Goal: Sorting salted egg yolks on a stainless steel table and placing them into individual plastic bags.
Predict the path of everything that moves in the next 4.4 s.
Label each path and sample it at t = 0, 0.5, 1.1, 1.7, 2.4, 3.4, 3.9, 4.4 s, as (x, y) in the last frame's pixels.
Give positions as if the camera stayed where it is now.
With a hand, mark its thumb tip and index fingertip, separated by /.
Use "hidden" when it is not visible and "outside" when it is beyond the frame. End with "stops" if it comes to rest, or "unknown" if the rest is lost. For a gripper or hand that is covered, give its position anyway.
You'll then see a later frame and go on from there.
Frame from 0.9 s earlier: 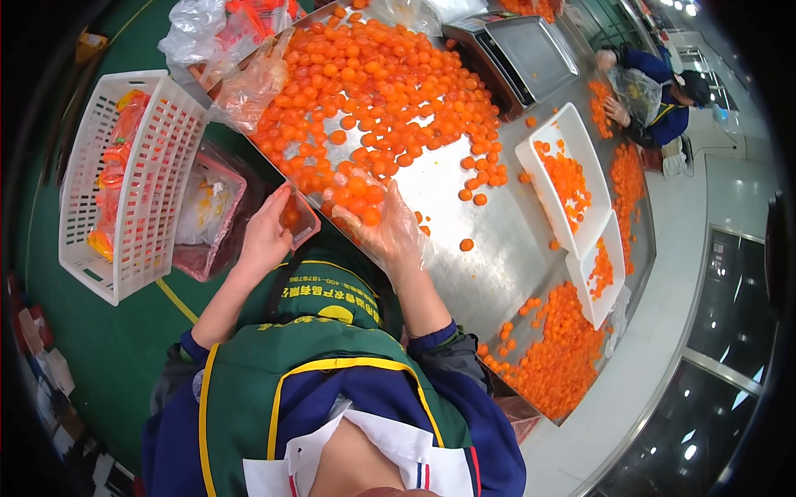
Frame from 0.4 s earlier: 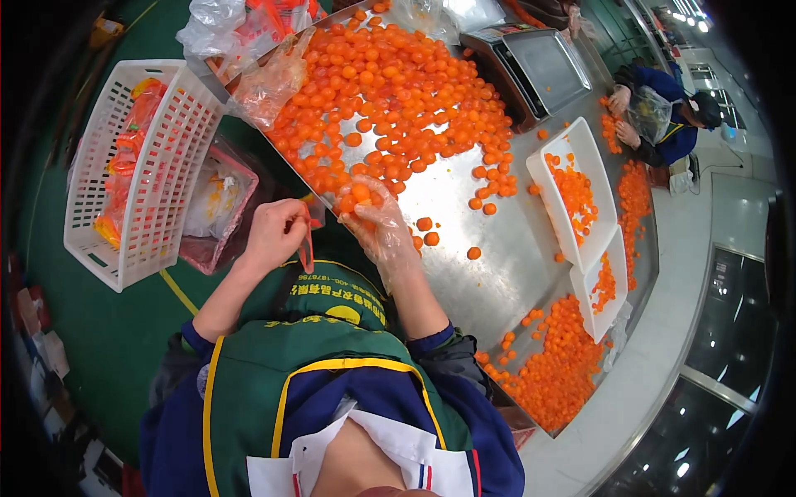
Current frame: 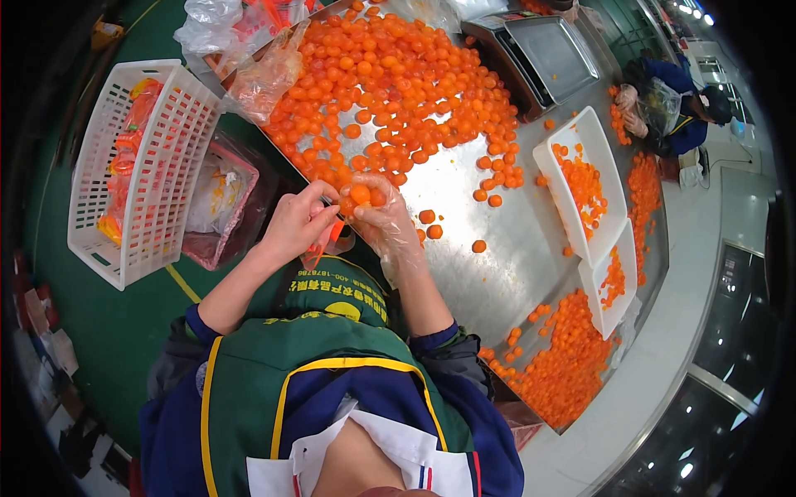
clear plastic bag with orange print: (321, 236) (327, 237) (265, 230) (221, 212) (323, 240) (280, 227) (218, 207) (268, 206)
handful of salted egg yolks: (361, 198) (368, 194) (381, 192) (385, 188) (354, 184) (386, 184) (396, 182) (389, 202)
left hand: (336, 208)/(330, 207) (340, 207)/(338, 204) (242, 193)/(241, 194) (188, 195)/(187, 177) (341, 200)/(335, 199) (250, 189)/(251, 194) (178, 195)/(167, 172) (235, 201)/(238, 192)
right hand: (356, 209)/(359, 178) (360, 206)/(362, 177) (406, 180)/(388, 166) (426, 183)/(397, 160) (358, 195)/(363, 160) (425, 178)/(402, 157) (438, 183)/(411, 155) (421, 195)/(394, 177)

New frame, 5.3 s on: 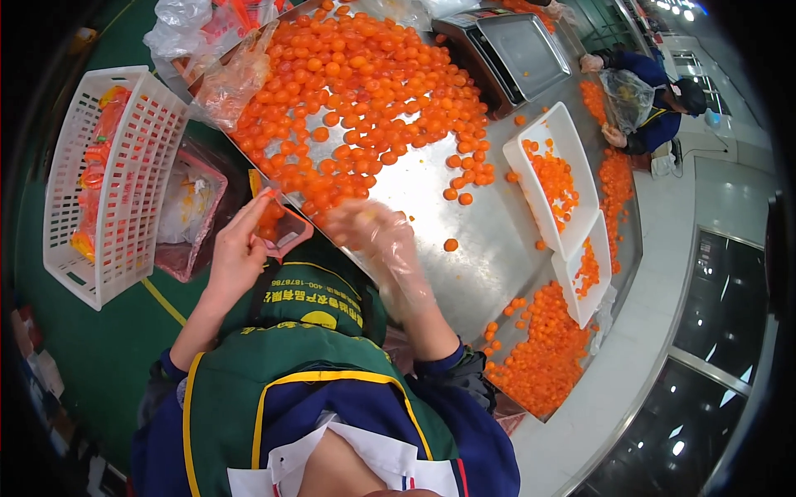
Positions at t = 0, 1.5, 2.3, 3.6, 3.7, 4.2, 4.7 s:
clear plastic bag with orange print: (281, 227) (272, 221) (274, 226) (275, 225) (277, 228) (266, 213) (268, 215)
handful of salted egg yolks: hidden hidden hidden (304, 233) (296, 236) (261, 213) (261, 214)
right hand: (360, 216)/(346, 206) (529, 159)/(530, 147) (406, 169)/(406, 161) (333, 197)/(297, 197) (328, 198)/(298, 197) (383, 142)/(385, 134) (342, 161)/(344, 150)

